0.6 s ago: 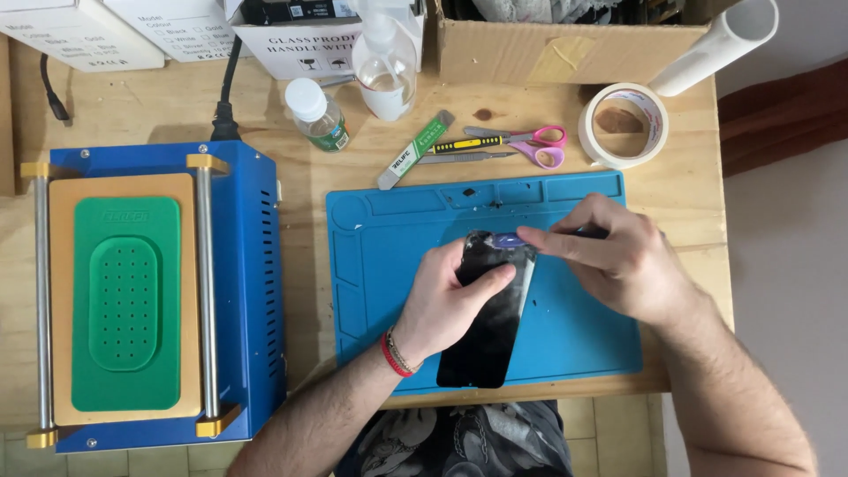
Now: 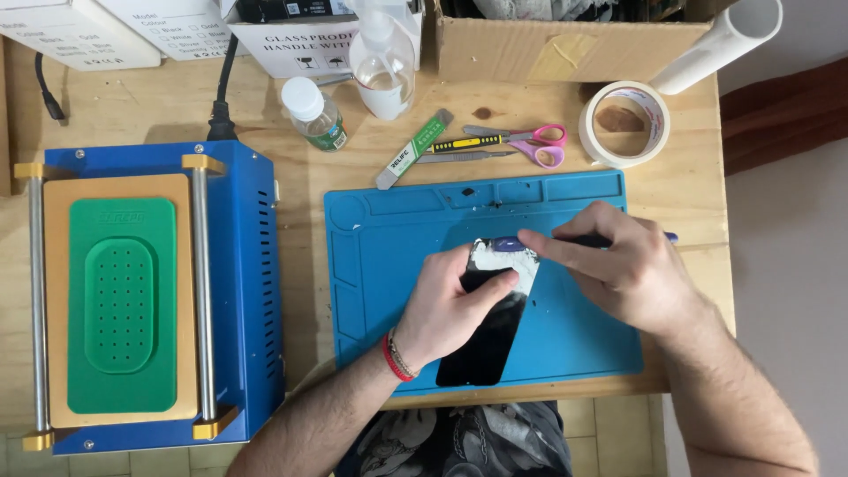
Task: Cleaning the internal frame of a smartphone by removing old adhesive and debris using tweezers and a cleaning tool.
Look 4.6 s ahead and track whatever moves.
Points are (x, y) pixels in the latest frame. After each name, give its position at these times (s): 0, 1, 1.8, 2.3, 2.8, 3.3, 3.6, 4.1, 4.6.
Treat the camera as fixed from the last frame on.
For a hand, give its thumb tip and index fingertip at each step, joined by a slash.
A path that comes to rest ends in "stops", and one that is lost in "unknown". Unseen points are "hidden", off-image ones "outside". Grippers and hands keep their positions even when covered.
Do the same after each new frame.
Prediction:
black smartphone with cracked screen: (488, 314) (487, 307) (472, 294) (470, 293) (476, 295) (465, 284) (474, 296) stops
purple toothbrush: (522, 244) (524, 240) (534, 227) (534, 227) (533, 230) (523, 236) (519, 233) (550, 221) (537, 230)
left hand: (518, 274)/(521, 256) (516, 265)/(515, 253) (486, 244)/(486, 239) (485, 245)/(475, 258) (492, 250)/(498, 237) (476, 243)/(480, 222) (495, 253)/(502, 233) (486, 248)/(491, 233) (495, 254)/(502, 238)
right hand: (578, 240)/(534, 237) (547, 243)/(532, 238) (557, 234)/(546, 219) (568, 224)/(545, 221) (566, 232)/(544, 224) (558, 245)/(537, 232) (553, 240)/(533, 228) (563, 227)/(562, 207) (546, 234)/(547, 220)

